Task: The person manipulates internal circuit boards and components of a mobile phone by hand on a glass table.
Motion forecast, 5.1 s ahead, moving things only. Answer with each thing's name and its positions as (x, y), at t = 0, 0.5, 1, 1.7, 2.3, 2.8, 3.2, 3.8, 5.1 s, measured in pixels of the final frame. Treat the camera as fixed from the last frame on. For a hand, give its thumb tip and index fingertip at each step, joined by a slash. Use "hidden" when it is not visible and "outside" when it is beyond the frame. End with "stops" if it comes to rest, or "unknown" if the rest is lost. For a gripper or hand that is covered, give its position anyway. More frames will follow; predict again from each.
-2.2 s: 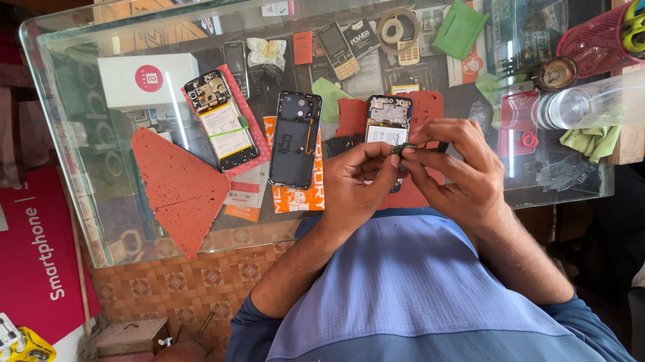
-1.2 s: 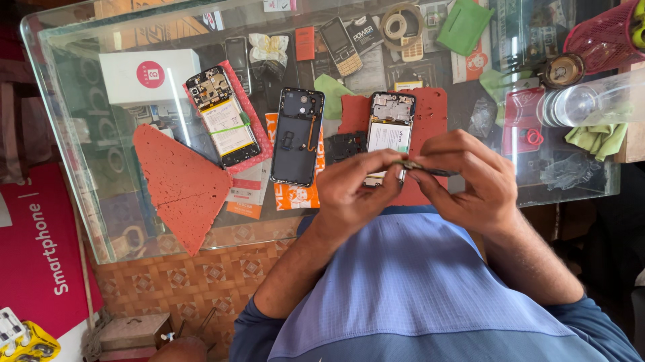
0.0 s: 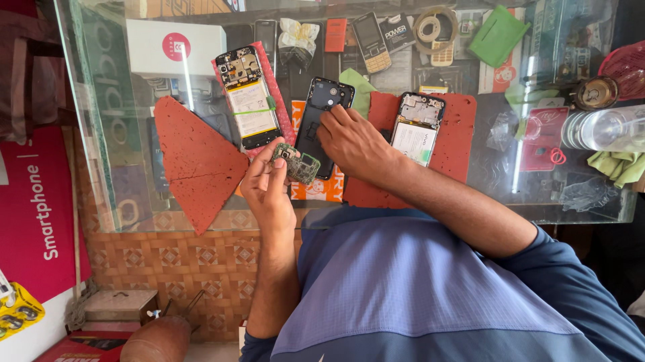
green phone circuit board: (296, 162) (336, 152) (405, 145) (419, 164) (428, 166) (437, 153) (441, 148) (441, 151) (444, 163)
left hand: (282, 158)/(280, 139) (332, 158)/(320, 139) (391, 151)/(389, 125) (412, 166)/(413, 136) (419, 167)/(420, 143) (415, 163)/(414, 148) (412, 161)/(417, 142) (412, 163)/(417, 143) (418, 163)/(413, 148)
right hand: (331, 146)/(332, 140) (372, 135)/(369, 125) (436, 158)/(439, 146) (429, 166)/(424, 152) (431, 166)/(431, 154) (435, 161)/(437, 149) (430, 160)/(439, 154) (427, 161)/(437, 157) (428, 168)/(447, 143)

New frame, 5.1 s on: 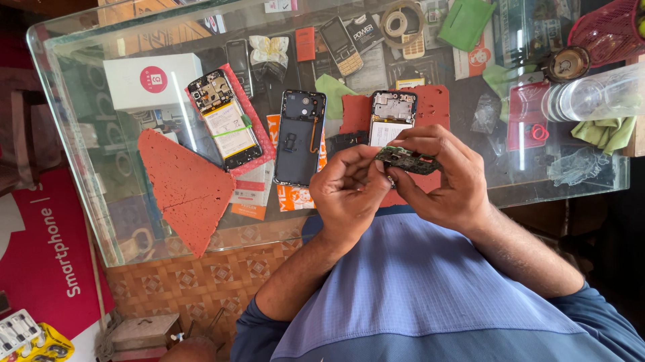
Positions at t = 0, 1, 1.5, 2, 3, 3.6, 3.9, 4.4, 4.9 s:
green phone circuit board: (406, 160) (453, 96) (453, 100) (461, 100) (464, 106) (407, 136) (399, 141) (399, 146) (399, 149)
opened Vivo phone body with white battery: (390, 136) (400, 142) (404, 140) (415, 124) (394, 122) (391, 185) stops
left hand: (383, 163)/(377, 150) (421, 143)/(368, 111) (418, 139)/(384, 106) (413, 134)/(410, 92) (394, 125)/(384, 112) (389, 158)/(390, 138) (389, 159)/(391, 138) (391, 165)/(391, 141) (395, 166)/(393, 142)
right hand: (390, 167)/(402, 141) (462, 103)/(465, 99) (463, 106)/(467, 100) (472, 105)/(474, 101) (479, 108)/(483, 102) (427, 140)/(434, 129) (424, 139)/(429, 131) (427, 145)/(429, 137) (422, 146)/(424, 137)

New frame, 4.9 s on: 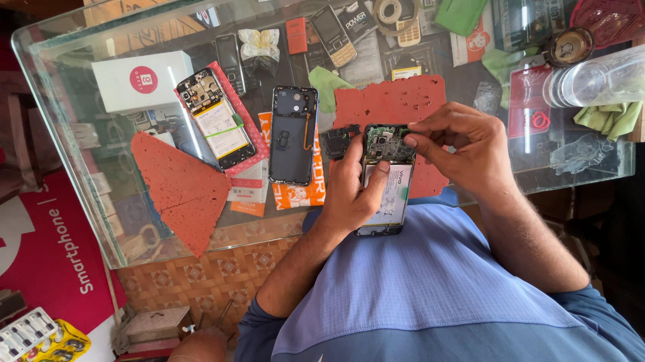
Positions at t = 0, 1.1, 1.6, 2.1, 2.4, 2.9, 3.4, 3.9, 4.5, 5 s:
green phone circuit board: (389, 144) (397, 156) (396, 157) (401, 156) (401, 157) (400, 155) (398, 154) (396, 152) (395, 150) (389, 146)
opened Vivo phone body with white battery: (385, 182) (391, 188) (392, 189) (396, 190) (395, 190) (395, 189) (393, 186) (391, 185) (391, 183) (389, 180)
left hand: (385, 162)/(383, 137) (384, 157)/(384, 163) (380, 168)/(385, 165) (387, 170)/(391, 154) (388, 169)/(390, 155) (388, 168)/(390, 156) (386, 168)/(390, 152) (385, 165)/(387, 158) (388, 167)/(387, 150) (385, 161)/(383, 151)
right hand: (413, 140)/(414, 130) (419, 152)/(440, 118) (412, 161)/(416, 154) (411, 174)/(412, 147) (410, 175)/(411, 150) (413, 172)/(409, 145) (409, 169)/(411, 140) (399, 170)/(401, 136) (402, 169)/(394, 131) (410, 160)/(406, 140)

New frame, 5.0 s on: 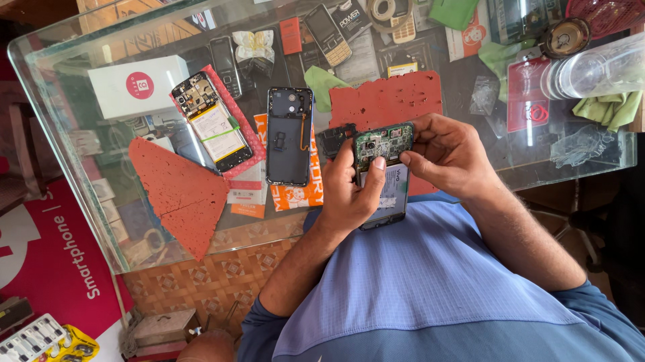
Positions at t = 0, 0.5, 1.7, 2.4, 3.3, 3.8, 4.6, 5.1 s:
green phone circuit board: (384, 144) (385, 145) (383, 145) (381, 148) (370, 144) (371, 138) stops
opened Vivo phone body with white battery: (385, 178) (385, 178) (383, 185) (382, 182) (374, 175) (376, 173) stops
left hand: (380, 159)/(378, 149) (382, 161)/(379, 150) (376, 159)/(382, 144) (400, 165)/(392, 147) (394, 157)/(384, 138) (398, 154)/(386, 133) stops
right hand: (405, 157)/(400, 137) (405, 158)/(404, 141) (419, 160)/(416, 147) (425, 167)/(432, 129) (405, 158)/(407, 144) (407, 154)/(404, 143) stops

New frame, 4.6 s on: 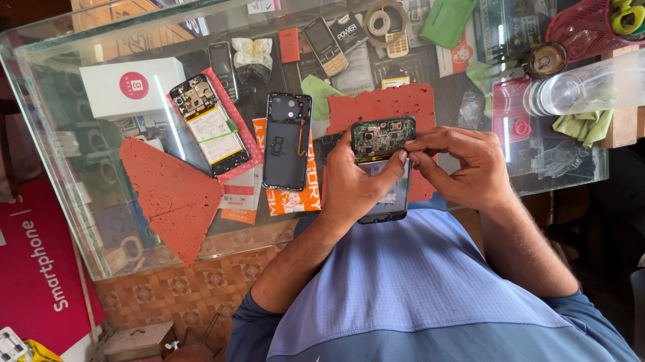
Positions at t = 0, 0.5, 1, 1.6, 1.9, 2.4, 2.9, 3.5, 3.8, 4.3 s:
green phone circuit board: (383, 138) (383, 140) (385, 142) (394, 150) (396, 150) (399, 152) (398, 151) (400, 151) (399, 150) (394, 150)
opened Vivo phone body with white battery: (383, 172) (382, 170) (383, 169) (391, 163) (393, 162) (396, 163) (395, 162) (397, 162) (396, 162) (392, 164)
left hand: (406, 154)/(395, 134) (405, 156)/(396, 136) (408, 158)/(394, 137) (418, 158)/(385, 151) (417, 158)/(386, 155) (416, 159)/(384, 158) (417, 160)/(385, 155) (417, 160)/(386, 157) (417, 160)/(388, 153) (417, 158)/(391, 151)
right hand: (413, 155)/(412, 142) (416, 156)/(411, 147) (419, 158)/(419, 147) (423, 152)/(423, 133) (420, 149)/(427, 133) (421, 150)/(428, 131) (422, 150)/(427, 133) (423, 151)/(429, 132) (423, 147)/(430, 134) (420, 151)/(426, 135)

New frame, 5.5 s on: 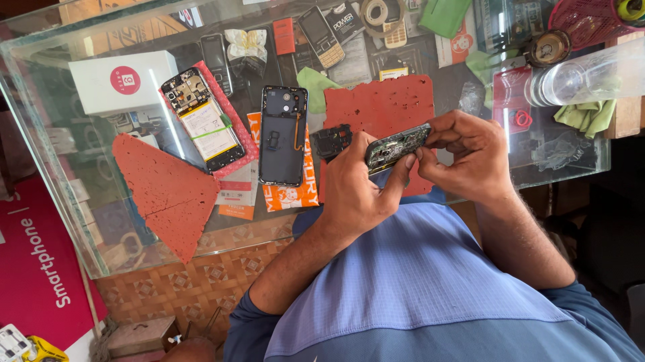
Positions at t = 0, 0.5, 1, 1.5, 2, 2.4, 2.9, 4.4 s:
green phone circuit board: (396, 147) (378, 122) (366, 116) hidden hidden hidden hidden hidden
opened Vivo phone body with white battery: (393, 160) (389, 155) (378, 134) (371, 148) (374, 152) (374, 154) (375, 144) (377, 137)
left hand: (412, 159)/(387, 155) (379, 141)/(379, 128) (358, 134)/(354, 97) (358, 125)/(351, 122) (369, 128)/(357, 125) (375, 133)/(359, 127) (370, 129)/(352, 121) (365, 120)/(349, 105)
right hand: (420, 153)/(426, 133) (406, 155)/(428, 93) (404, 170)/(391, 134) (395, 167)/(385, 144) (393, 154)/(391, 153) (396, 159)/(393, 159) (395, 158)/(397, 155) (397, 154)/(401, 149)

